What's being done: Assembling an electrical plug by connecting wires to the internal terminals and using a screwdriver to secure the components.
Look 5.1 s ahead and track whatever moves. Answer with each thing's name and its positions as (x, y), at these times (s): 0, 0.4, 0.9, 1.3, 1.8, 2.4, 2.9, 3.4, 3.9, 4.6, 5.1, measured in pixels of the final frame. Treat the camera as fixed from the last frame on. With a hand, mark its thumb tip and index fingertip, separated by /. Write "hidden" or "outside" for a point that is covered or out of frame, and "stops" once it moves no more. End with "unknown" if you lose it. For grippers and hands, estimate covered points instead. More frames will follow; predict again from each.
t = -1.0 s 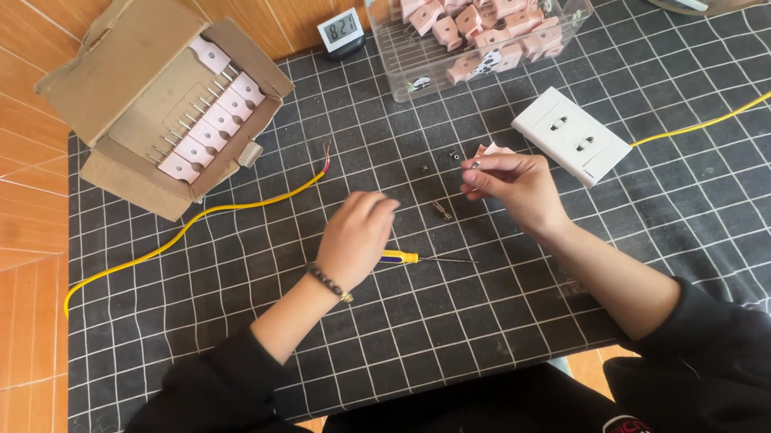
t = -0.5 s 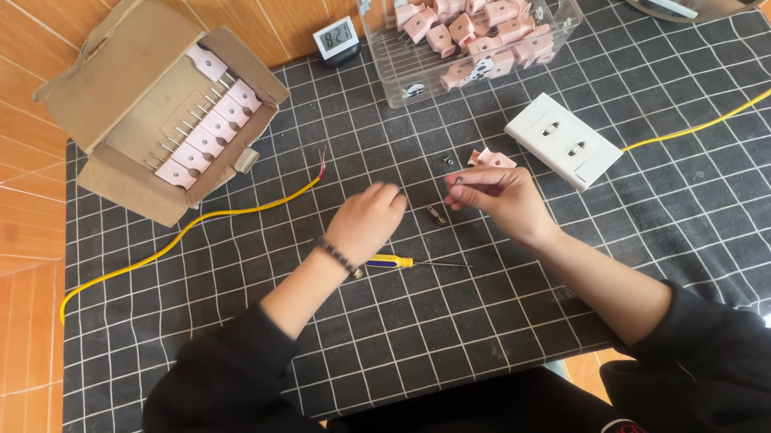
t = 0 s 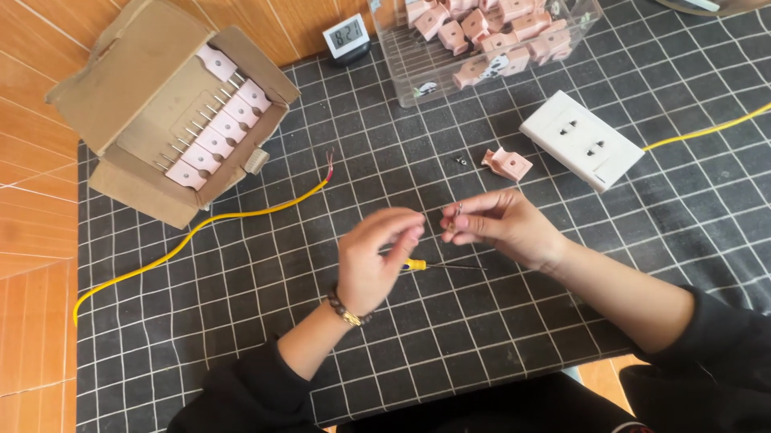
yellow and blue screwdriver: (423, 265) (423, 265) (423, 265) (423, 265) (423, 265) (423, 265) (423, 265) (422, 263) (382, 212) (384, 223) (384, 222)
metal plug pin terminal: (455, 216) (452, 228) (451, 231) (448, 234) (447, 232) (446, 233) (448, 232) (467, 193) (469, 193) (462, 206) (462, 205)
small terminal screw: hidden (441, 237) (440, 241) (439, 244) (440, 242) (438, 241) (443, 240) (461, 202) (461, 201) (454, 215) (454, 214)
left hand: (416, 230)/(420, 219) (438, 239)/(442, 236) (436, 244)/(443, 230) (436, 248)/(439, 237) (438, 246)/(443, 232) (432, 244)/(435, 236) (431, 245)/(443, 242) (410, 271)/(413, 252) (380, 218)/(379, 202) (378, 212)/(379, 221) (376, 212)/(378, 220)
right hand: (454, 222)/(444, 209) (450, 233)/(443, 225) (450, 238)/(443, 229) (447, 241)/(440, 230) (448, 238)/(440, 225) (444, 239)/(439, 228) (448, 237)/(441, 228) (467, 197)/(461, 186) (468, 196)/(463, 184) (461, 211)/(456, 198) (461, 209)/(456, 198)

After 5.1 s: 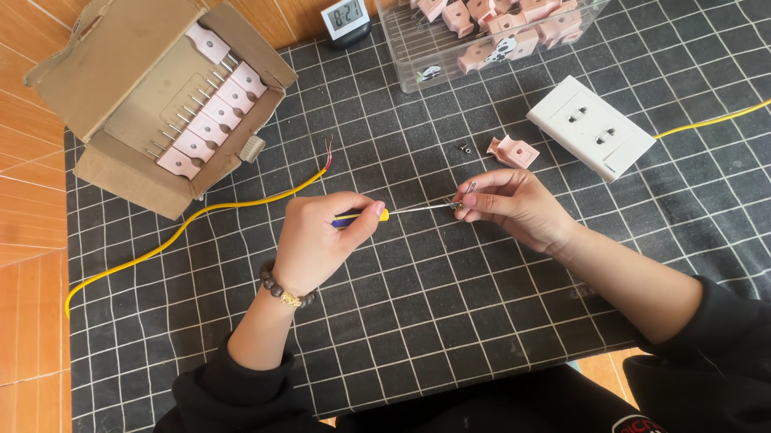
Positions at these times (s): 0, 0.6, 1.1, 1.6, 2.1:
left hand: (377, 204)/(379, 212) (384, 209)/(393, 206) (382, 205)/(384, 198) (381, 208)/(382, 206) (387, 211)/(396, 208)

